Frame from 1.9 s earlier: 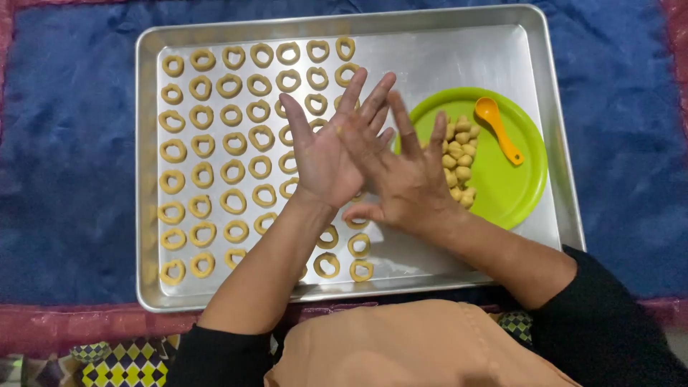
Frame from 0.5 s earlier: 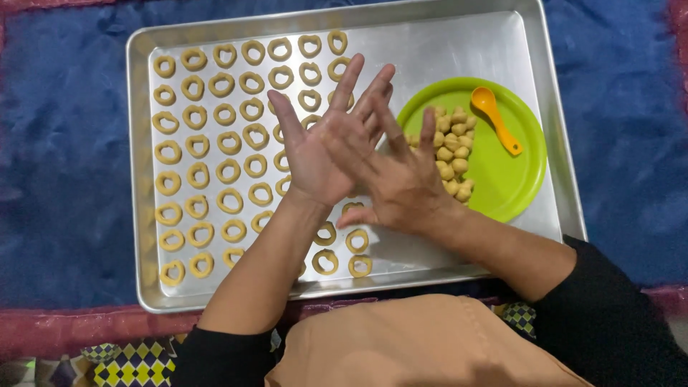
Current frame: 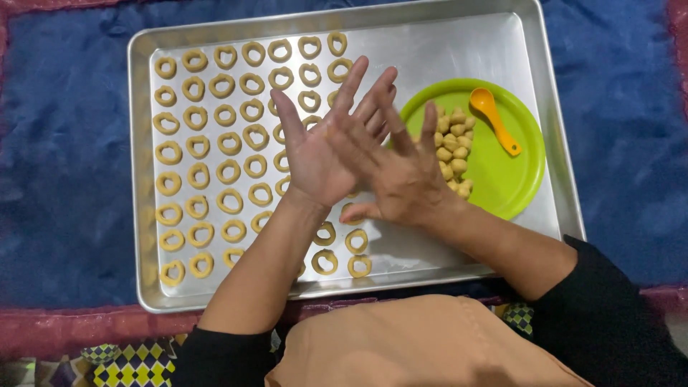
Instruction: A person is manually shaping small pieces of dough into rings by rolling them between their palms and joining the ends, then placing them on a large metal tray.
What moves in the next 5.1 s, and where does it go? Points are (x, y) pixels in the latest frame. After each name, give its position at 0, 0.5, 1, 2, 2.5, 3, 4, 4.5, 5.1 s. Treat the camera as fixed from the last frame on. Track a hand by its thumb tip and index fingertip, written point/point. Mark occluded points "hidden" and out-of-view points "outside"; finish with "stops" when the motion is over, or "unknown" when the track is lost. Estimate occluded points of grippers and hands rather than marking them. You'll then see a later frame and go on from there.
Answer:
yellow dough piece: hidden (334, 140) (345, 145) hidden hidden (364, 133) (354, 104) (372, 115) (377, 125)
left hand: (273, 92)/(366, 61) (274, 93)/(372, 64) (274, 94)/(369, 62) (269, 94)/(360, 59) (274, 93)/(365, 59) (313, 96)/(397, 81) (335, 87)/(361, 76) (365, 102)/(355, 84) (371, 121)/(369, 108)
right hand: (336, 217)/(328, 130) (340, 224)/(330, 133) (339, 208)/(339, 116) (331, 222)/(320, 138) (330, 237)/(315, 155) (356, 144)/(355, 113) (367, 134)/(371, 123) (390, 113)/(391, 95) (388, 108)/(392, 101)

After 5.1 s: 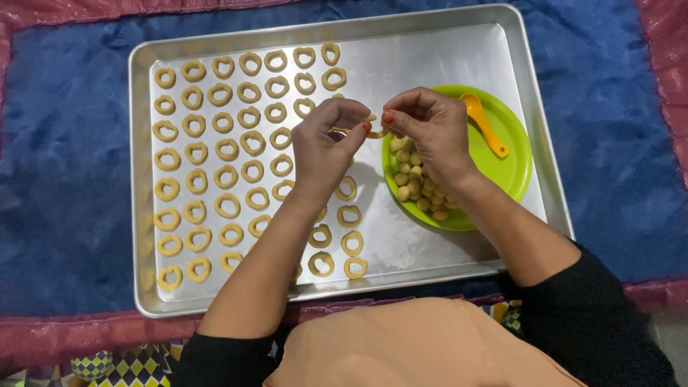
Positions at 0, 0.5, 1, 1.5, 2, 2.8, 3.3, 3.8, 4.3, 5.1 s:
yellow dough piece: (373, 130) (373, 130) (363, 44) (360, 41) (358, 38) (359, 34) (359, 35) (357, 55) stops
left hand: (367, 126)/(365, 114) (368, 131)/(364, 115) (353, 36)/(346, 34) (342, 30)/(342, 31) (337, 33)/(347, 37) (341, 37)/(352, 34) (346, 43)/(354, 40) (319, 46)/(334, 35) (327, 90)/(334, 71) (407, 147)/(391, 112)
right hand: (383, 114)/(387, 107) (378, 126)/(378, 118) (371, 30)/(368, 25) (365, 29)/(363, 25) (378, 24)/(370, 24) (376, 23)/(370, 17) (379, 34)/(372, 21) (425, 132)/(423, 126) (423, 151)/(423, 146) (405, 128)/(400, 123)

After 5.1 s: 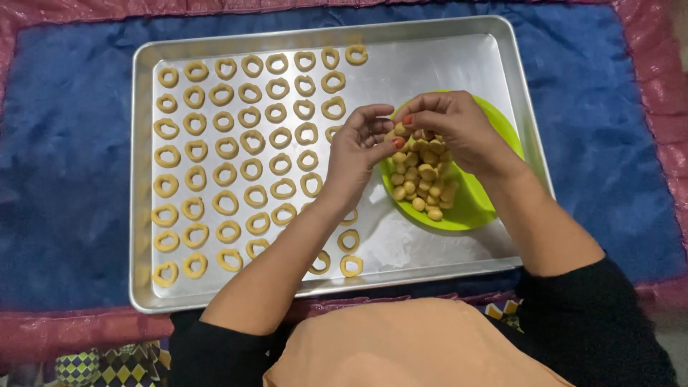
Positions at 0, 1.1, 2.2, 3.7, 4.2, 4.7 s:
yellow dough piece: (400, 130) hidden hidden hidden hidden (342, 149)
left hand: (408, 144)/(392, 109) (273, 105)/(360, 68) (264, 102)/(347, 66) (280, 102)/(370, 77) stops
right hand: (405, 125)/(401, 120) (342, 215)/(340, 132) (329, 235)/(327, 154) (343, 220)/(330, 143) (344, 237)/(330, 155) (341, 224)/(336, 137)

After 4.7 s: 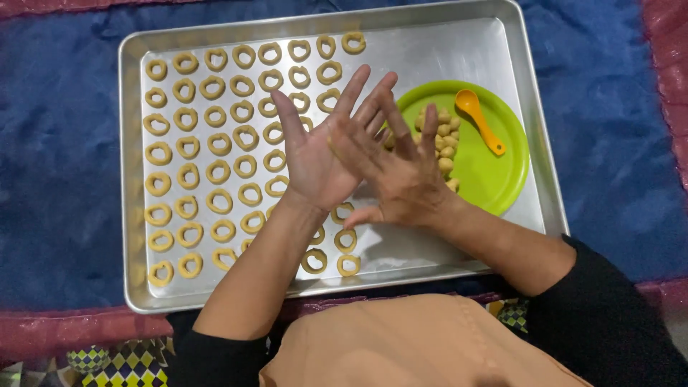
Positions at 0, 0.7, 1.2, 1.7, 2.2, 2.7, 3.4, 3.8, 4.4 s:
yellow dough piece: (334, 147) hidden hidden (349, 152) (354, 146) (368, 133) (363, 112) (375, 125) (376, 124)
left hand: (270, 97)/(368, 69) (270, 100)/(365, 71) (272, 96)/(366, 69) (272, 98)/(374, 71) (290, 100)/(388, 74) (369, 112)/(380, 117) (338, 93)/(342, 82) (369, 117)/(362, 107) (366, 122)/(366, 110)
right hand: (335, 224)/(328, 135) (332, 229)/(322, 144) (330, 243)/(317, 163) (345, 210)/(339, 121) (355, 169)/(349, 114) (391, 107)/(381, 86) (385, 119)/(388, 109) (392, 109)/(393, 101) (372, 117)/(376, 107)

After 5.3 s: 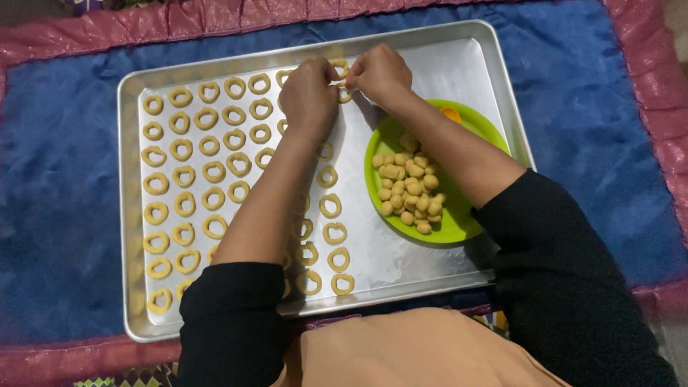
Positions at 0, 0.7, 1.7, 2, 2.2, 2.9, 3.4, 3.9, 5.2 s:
left hand: (329, 89)/(331, 84) (316, 74)/(317, 57) (296, 117)/(346, 91) (264, 123)/(322, 89) (268, 128)/(342, 88) (262, 126)/(337, 92) (262, 123)/(340, 91) (265, 125)/(351, 95) (275, 119)/(359, 99)
right hand: (355, 86)/(353, 85) (391, 119)/(384, 116) (337, 205)/(331, 172) (328, 266)/(317, 185) (332, 235)/(333, 150) (326, 252)/(317, 171) (333, 271)/(317, 187) (330, 237)/(324, 157) (341, 232)/(329, 152)

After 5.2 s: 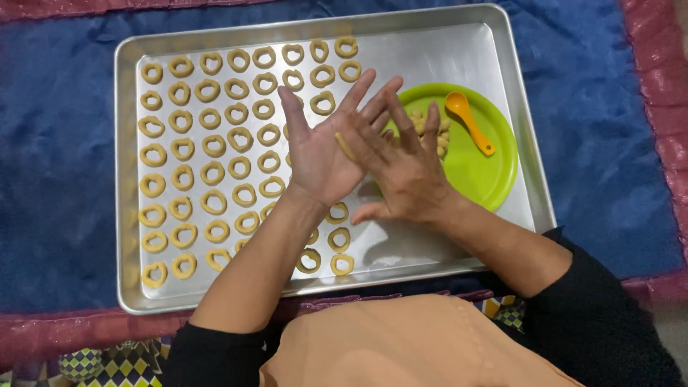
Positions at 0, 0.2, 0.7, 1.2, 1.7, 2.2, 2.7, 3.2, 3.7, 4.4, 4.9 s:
yellow dough piece: (345, 146) hidden hidden hidden (352, 139) (383, 129) (371, 114) (373, 109) (392, 122) (386, 121) (362, 92)
left hand: (280, 92)/(373, 74) (275, 94)/(369, 70) (278, 90)/(370, 70) (279, 91)/(373, 68) (282, 91)/(380, 73) (333, 98)/(407, 91) (365, 98)/(386, 98) (347, 95)/(347, 87) (382, 115)/(376, 107) (382, 118)/(382, 108) (351, 89)/(354, 71)
right hand: (347, 218)/(338, 131) (339, 216)/(329, 134) (336, 228)/(326, 149) (343, 226)/(333, 134) (349, 203)/(341, 120) (380, 132)/(386, 126) (362, 147)/(369, 121) (403, 113)/(406, 106) (408, 106)/(406, 94) (378, 121)/(382, 109) (368, 83)/(368, 79)

